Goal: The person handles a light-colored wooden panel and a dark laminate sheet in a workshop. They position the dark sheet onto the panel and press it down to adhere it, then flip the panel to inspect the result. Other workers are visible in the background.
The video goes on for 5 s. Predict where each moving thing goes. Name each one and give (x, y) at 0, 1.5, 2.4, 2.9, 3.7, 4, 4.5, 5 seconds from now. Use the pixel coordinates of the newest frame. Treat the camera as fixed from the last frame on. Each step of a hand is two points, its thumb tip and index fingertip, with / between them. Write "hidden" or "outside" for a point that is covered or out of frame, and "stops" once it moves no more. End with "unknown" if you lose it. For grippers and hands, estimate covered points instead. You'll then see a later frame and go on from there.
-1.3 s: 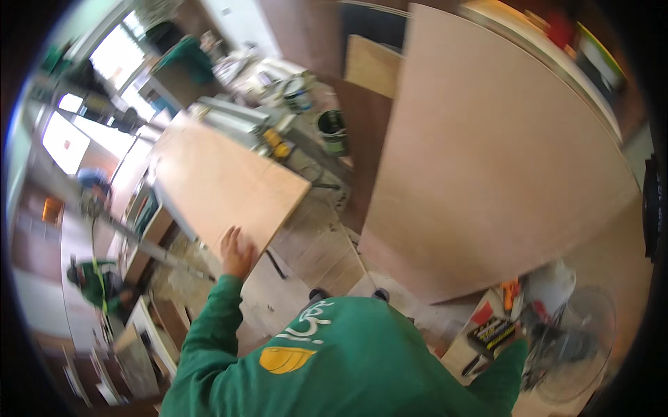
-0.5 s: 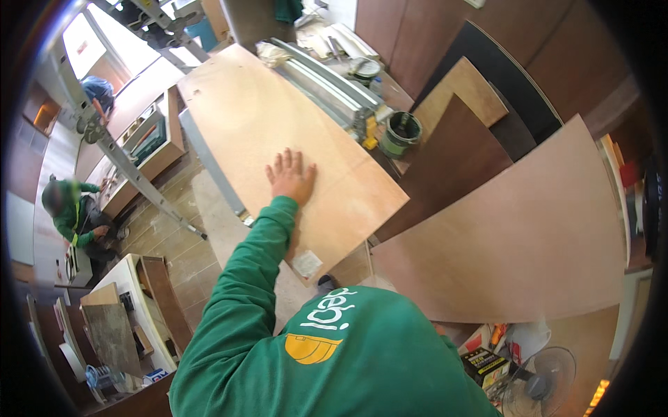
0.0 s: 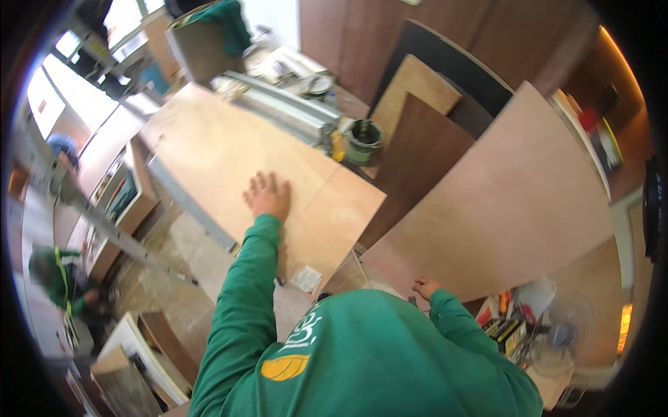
small light plywood panel: (411, 94) (427, 97) (409, 115) (404, 106) (413, 103) (412, 103) (403, 105) (404, 102)
right hand: (413, 287)/(417, 282) (462, 73)/(472, 74) (435, 89)/(449, 87) (425, 80)/(436, 77) (440, 83)/(447, 83) (441, 83)/(450, 86) (422, 81)/(433, 82) (415, 79)/(427, 79)

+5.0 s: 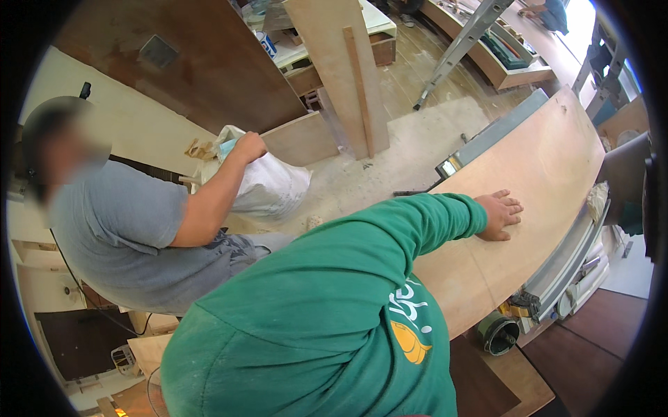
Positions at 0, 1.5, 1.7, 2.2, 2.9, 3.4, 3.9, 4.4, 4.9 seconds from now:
right hand: (534, 397)/(527, 409) (525, 406)/outside (524, 407)/outside (523, 407)/outside (519, 411)/outside (517, 406)/(502, 413) (515, 407)/(504, 411) (511, 403)/(506, 408) (505, 408)/(505, 412)

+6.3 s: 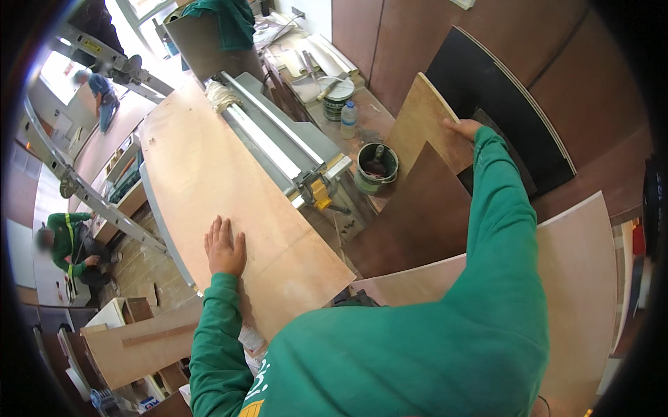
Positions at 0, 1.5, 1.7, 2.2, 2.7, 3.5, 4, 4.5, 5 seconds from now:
small light plywood panel: (426, 127) (470, 1) outside (260, 111) (239, 162) (234, 213) (232, 234) (230, 246) (227, 246)
long light plywood board: (228, 203) (228, 203) (228, 203) (228, 203) (228, 203) (228, 203) (202, 151) (254, 180) (253, 176)
left hand: (239, 236)/(225, 221) (243, 230)/(228, 215) (242, 228)/(226, 214) (201, 261)/(234, 211) (194, 251)/(210, 222) (228, 301)/(231, 280) (225, 317)/(221, 299) (212, 316)/(210, 308) (210, 315)/(207, 307)

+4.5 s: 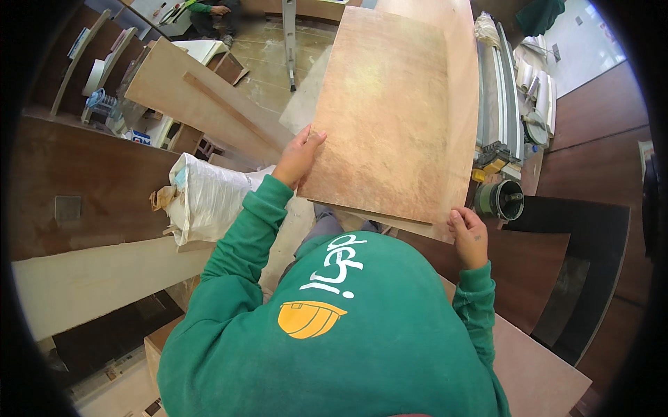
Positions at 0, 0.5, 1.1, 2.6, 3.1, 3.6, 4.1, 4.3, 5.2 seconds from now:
small light plywood panel: (382, 113) (381, 110) (391, 120) (414, 100) (414, 98) (416, 98) (416, 102) (411, 103) (411, 103)
long light plywood board: (460, 104) (460, 101) (469, 83) (483, 110) (484, 105) (486, 100) (495, 97) stops
left hand: (323, 134)/(320, 127) (315, 132)/(313, 124) (323, 150)/(320, 135) (321, 142)/(333, 150) (325, 149)/(333, 155) (327, 158)/(333, 159) (319, 159)/(330, 162) (305, 166)/(310, 169) (289, 214)/(288, 216)
right hand: (453, 213)/(450, 212) (431, 198)/(442, 184) (427, 219)/(435, 218) (450, 201)/(457, 192) (449, 202)/(453, 200) (451, 206)/(453, 204) (456, 215)/(455, 215) (450, 230)/(447, 239) (417, 271)/(404, 245)

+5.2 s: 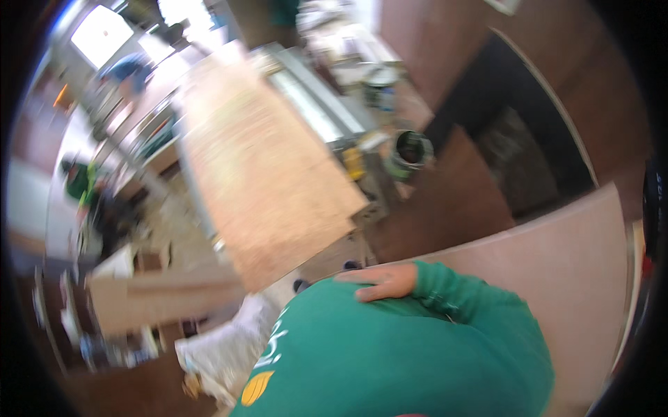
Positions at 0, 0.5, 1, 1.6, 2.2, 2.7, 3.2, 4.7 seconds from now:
small dark laminate sheet: (517, 162) (517, 162) (488, 149) (488, 148) (531, 11) hidden outside (138, 173)
left hand: (279, 322)/(281, 323) (266, 294)/(268, 297) (265, 306)/(268, 311) (263, 309)/(267, 314) (262, 300)/(266, 306) (190, 260)/(199, 268) (180, 181)/(207, 196) (151, 298)/(131, 252)
right hand: (359, 298)/(341, 285) (460, 48)/(465, 45) (507, 111)/(510, 109) (507, 117)/(511, 117) unknown

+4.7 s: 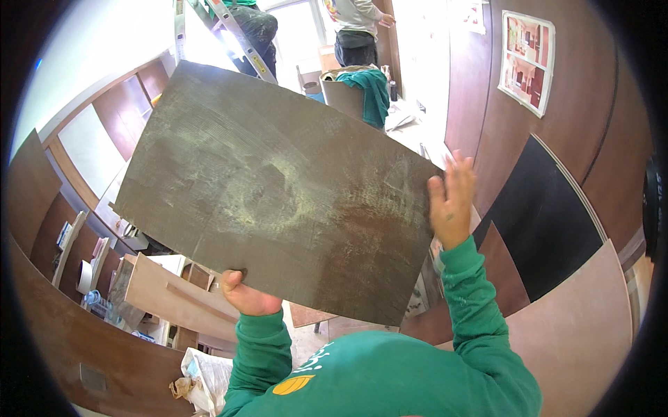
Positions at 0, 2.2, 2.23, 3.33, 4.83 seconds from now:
small dark laminate sheet: (282, 193) (373, 133) (376, 132) (432, 114) (430, 123)
left hand: (236, 276)/(238, 240) (275, 239)/(282, 240) (279, 250)/(287, 253) (412, 336)/(428, 320) (307, 239)/(312, 241)
right hand: (430, 179)/(448, 155) (475, 152)/(466, 107) (481, 152)/(472, 106) (539, 127)/(545, 88) (530, 187)/(532, 143)

